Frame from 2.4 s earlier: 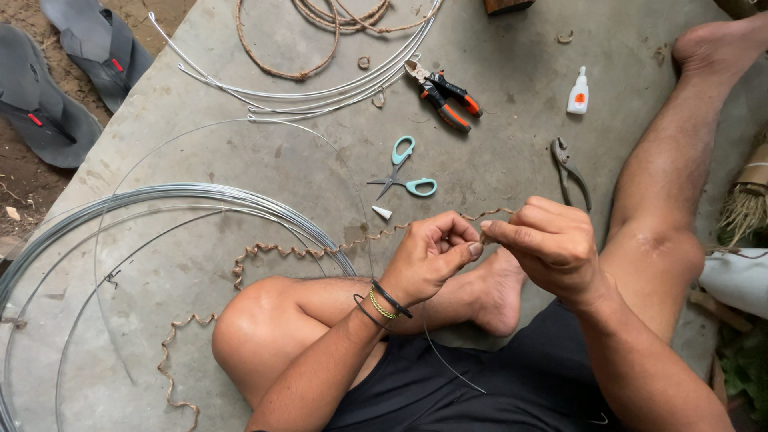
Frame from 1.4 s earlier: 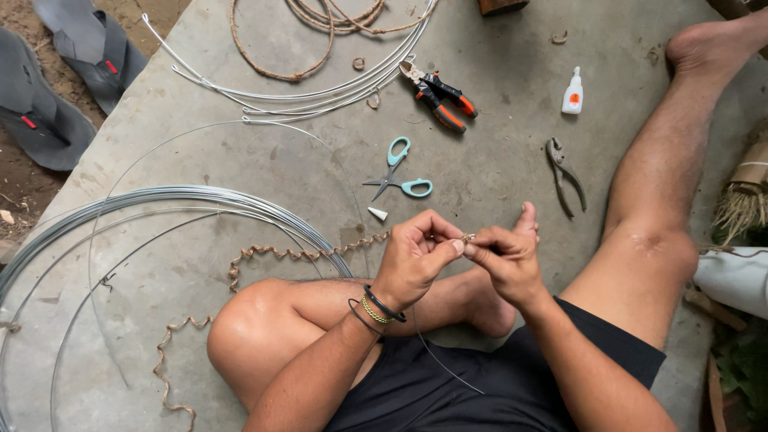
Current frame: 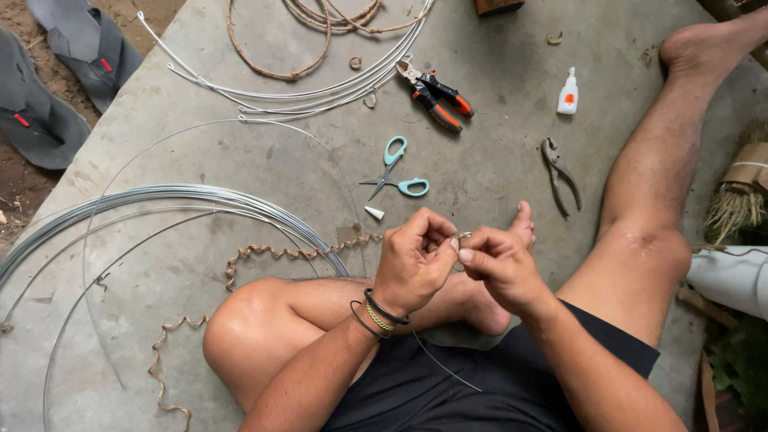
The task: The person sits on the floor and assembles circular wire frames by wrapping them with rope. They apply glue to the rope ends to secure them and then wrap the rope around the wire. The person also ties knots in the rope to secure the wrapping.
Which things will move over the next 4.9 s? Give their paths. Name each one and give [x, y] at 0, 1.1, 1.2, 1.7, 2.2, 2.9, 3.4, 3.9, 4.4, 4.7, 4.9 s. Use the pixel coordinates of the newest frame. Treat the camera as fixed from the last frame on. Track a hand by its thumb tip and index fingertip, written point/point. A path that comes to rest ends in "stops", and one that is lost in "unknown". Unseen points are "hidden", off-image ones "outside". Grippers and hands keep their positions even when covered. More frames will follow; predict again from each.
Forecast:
left hand: [454, 240]/[451, 234] [456, 244]/[454, 233] [455, 241]/[453, 236] [465, 257]/[470, 251] [451, 243]/[452, 235] [457, 245]/[456, 237] [456, 242]/[467, 232] [458, 246]/[471, 238] [462, 249]/[462, 227] [462, 245]/[463, 232] [457, 242]/[461, 238]
right hand: [462, 251]/[462, 255] [464, 239]/[466, 247] [464, 256]/[466, 262] [482, 245]/[487, 240] [470, 242]/[467, 250] [465, 265]/[462, 263] [474, 262]/[468, 258] [481, 259]/[482, 256] [468, 222]/[467, 227] [466, 236]/[468, 248] [468, 254]/[468, 264]

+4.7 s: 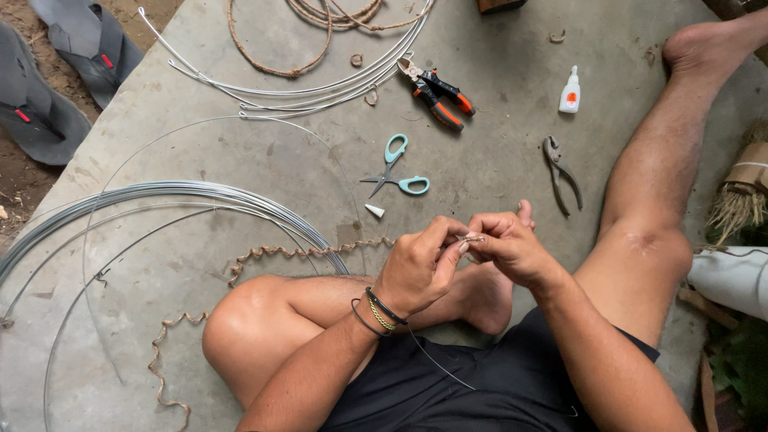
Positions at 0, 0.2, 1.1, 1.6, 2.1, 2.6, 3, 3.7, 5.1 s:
thin curved metal wire with hooked end: [416, 340] [415, 342] [420, 342] [420, 342] [419, 335] [414, 328] [405, 322] [406, 321] [388, 332]
curly brown rope strand: [272, 251] [274, 254] [273, 252] [280, 254] [276, 253] [274, 255] [277, 255] [428, 250] [440, 254]
left hand: [462, 243]/[463, 231] [458, 241]/[461, 236] [449, 245]/[442, 225] [466, 245]/[464, 242] [453, 226]/[454, 237] [452, 225]/[451, 232] [428, 205]/[431, 213] [429, 205]/[431, 214] [443, 215]/[435, 213]
right hand: [466, 234]/[468, 247] [469, 252]/[469, 262] [456, 237]/[457, 247] [468, 250]/[467, 260] [452, 264]/[455, 234] [457, 254]/[466, 247] [455, 271]/[458, 266] [478, 262]/[482, 217] [451, 231]/[457, 228]

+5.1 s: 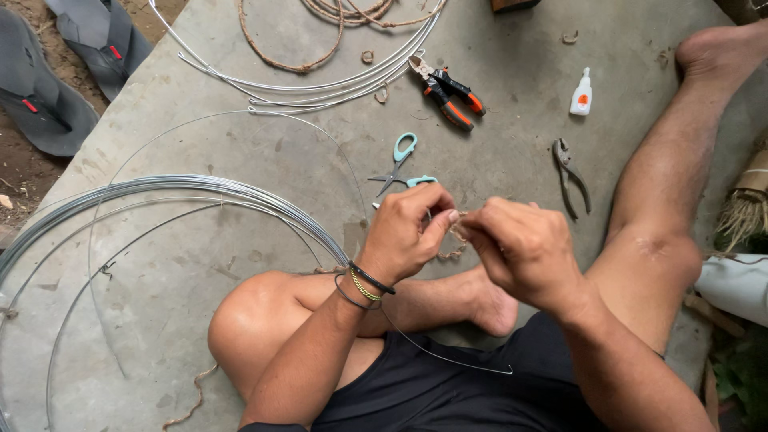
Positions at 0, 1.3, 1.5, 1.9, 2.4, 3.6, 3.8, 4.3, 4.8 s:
thin curved metal wire with hooked end: [397, 330] [401, 334] [404, 334] [402, 332] [404, 332] [403, 334] [399, 335] [401, 336] [415, 334]
curly brown rope strand: [451, 253] [342, 271] [340, 272] [341, 269] [339, 269] [343, 268] [342, 270] [341, 270] [351, 270]
left hand: [455, 214]/[447, 212] [443, 225]/[442, 221] [448, 231]/[449, 227] [439, 224]/[439, 210] [446, 233]/[446, 214] [448, 232]/[440, 207] [448, 237]/[443, 212] [449, 242]/[442, 218] [458, 230]/[446, 241]
right hand: [463, 230]/[471, 226] [457, 239]/[459, 231] [465, 214]/[466, 208] [444, 244]/[441, 240] [461, 220]/[461, 211] [443, 260]/[439, 255] [461, 268]/[457, 258] [449, 240]/[441, 238] [476, 262]/[475, 259]

